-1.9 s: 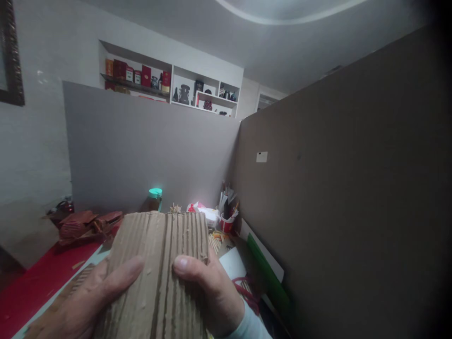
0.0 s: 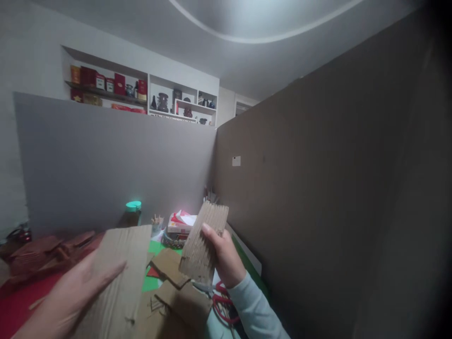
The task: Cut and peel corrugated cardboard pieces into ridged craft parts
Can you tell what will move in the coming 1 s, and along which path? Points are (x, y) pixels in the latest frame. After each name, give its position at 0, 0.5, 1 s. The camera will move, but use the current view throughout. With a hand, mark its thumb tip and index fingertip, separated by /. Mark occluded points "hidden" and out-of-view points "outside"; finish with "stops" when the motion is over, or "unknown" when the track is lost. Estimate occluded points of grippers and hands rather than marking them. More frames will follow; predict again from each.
ridged cardboard strip: (203, 242) (215, 255) (217, 259)
right hand: (202, 224)/(200, 222) (218, 239)/(214, 238) (222, 242)/(219, 238)

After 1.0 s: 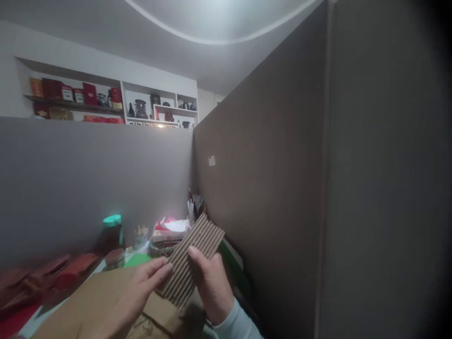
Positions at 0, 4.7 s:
ridged cardboard strip: (191, 261) outside
smooth brown cardboard rectangle: (164, 315) outside
right hand: (194, 244)/(194, 240) outside

